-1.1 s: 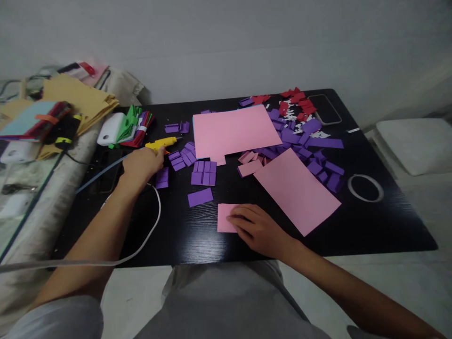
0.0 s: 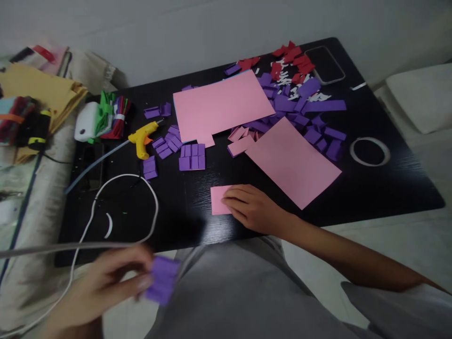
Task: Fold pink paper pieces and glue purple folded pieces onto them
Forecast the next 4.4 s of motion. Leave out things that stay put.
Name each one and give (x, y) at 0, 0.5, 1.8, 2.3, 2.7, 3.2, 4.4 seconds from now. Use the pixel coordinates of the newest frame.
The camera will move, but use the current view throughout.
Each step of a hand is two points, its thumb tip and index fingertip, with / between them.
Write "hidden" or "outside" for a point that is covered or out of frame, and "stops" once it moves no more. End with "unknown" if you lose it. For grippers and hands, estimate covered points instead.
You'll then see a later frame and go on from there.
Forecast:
purple folded paper strip: (162, 280) (214, 202) (218, 200) stops
left hand: (152, 277)/(156, 273) (212, 202)/(206, 208) (220, 215)/(223, 199) (218, 215)/(221, 203) (217, 212)/(221, 204) (218, 213)/(226, 194) (216, 212)/(224, 193)

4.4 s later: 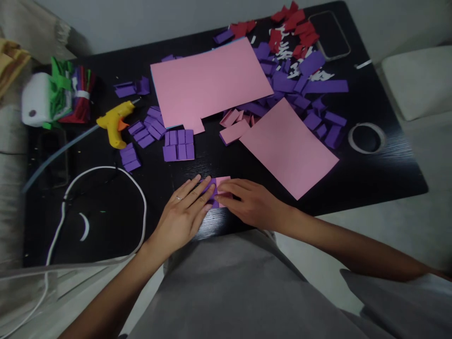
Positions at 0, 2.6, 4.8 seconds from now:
purple folded paper strip: (211, 192) (172, 204) (170, 205)
right hand: (224, 202)/(216, 200) (200, 191)/(195, 186) (202, 193)/(193, 186)

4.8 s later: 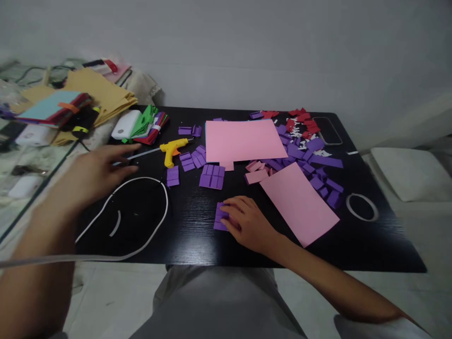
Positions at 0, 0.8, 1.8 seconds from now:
yellow hot glue gun: (172, 149) (155, 136) (172, 162)
purple folded paper strip: (173, 176) (180, 188) (247, 203)
left hand: (147, 160)/(141, 151) (156, 146)/(152, 152) (177, 166)/(186, 176)
right hand: (225, 219)/(219, 210) (175, 208)/(168, 197) (248, 206)/(245, 189)

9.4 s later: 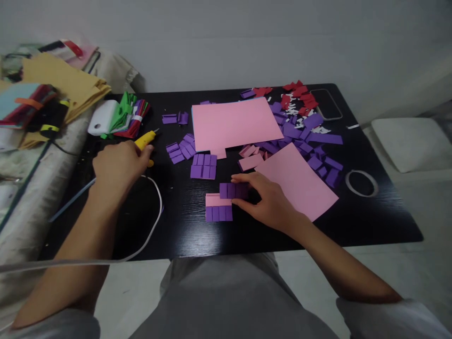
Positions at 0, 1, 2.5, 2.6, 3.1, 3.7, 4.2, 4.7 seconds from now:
purple folded paper strip: (219, 214) (219, 213) (224, 211) (223, 208) (226, 205) stops
purple folded paper strip: (234, 190) (220, 198) (216, 206) (215, 205) stops
left hand: (157, 147)/(145, 156) (209, 205)/(217, 197) (209, 218)/(214, 214) (208, 217)/(214, 212) (211, 216)/(220, 205) (211, 216)/(219, 207) stops
right hand: (235, 198)/(232, 178) (232, 194)/(225, 194) (221, 230)/(220, 218) (224, 223)/(218, 213) (226, 219)/(220, 211) (226, 216)/(221, 211) (225, 216)/(221, 205) (224, 217)/(218, 200)

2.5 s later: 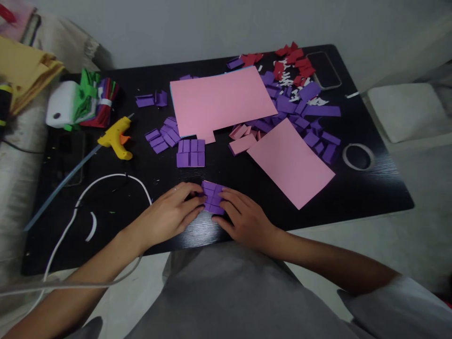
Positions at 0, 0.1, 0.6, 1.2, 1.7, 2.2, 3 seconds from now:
left hand: (201, 209)/(206, 204) (200, 208)/(206, 201) (204, 206)/(213, 194) (204, 206)/(211, 196) (205, 206)/(212, 195) (203, 206)/(208, 195) (205, 206)/(210, 199)
right hand: (216, 219)/(214, 207) (218, 212)/(211, 203) (219, 208)/(212, 200) (219, 204)/(214, 200) (218, 205)/(213, 193) (218, 206)/(210, 189) (219, 205)/(209, 188)

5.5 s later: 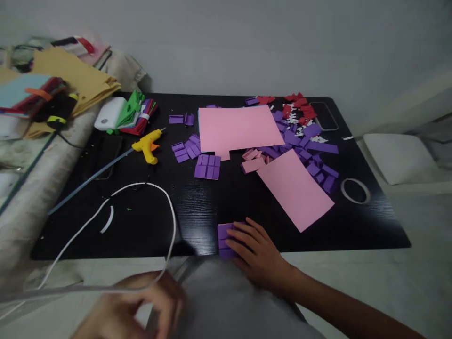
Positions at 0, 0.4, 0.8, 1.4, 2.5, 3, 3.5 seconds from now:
purple folded paper strip: hidden (235, 193) hidden hidden (226, 222) (222, 216) (222, 212)
purple folded paper strip: (225, 239) (223, 203) (225, 202) (225, 199) (224, 202) (221, 198) (220, 196)
left hand: outside (220, 218)/(215, 206) (227, 212)/(225, 211) (228, 213)/(223, 215) (214, 218)/(222, 213) (214, 202)/(215, 199) (219, 204)/(209, 182)
right hand: (232, 254)/(225, 243) (239, 205)/(235, 207) (230, 213)/(231, 213) (229, 206)/(231, 211) (233, 223)/(226, 206) (240, 214)/(224, 204) (225, 206)/(235, 191)

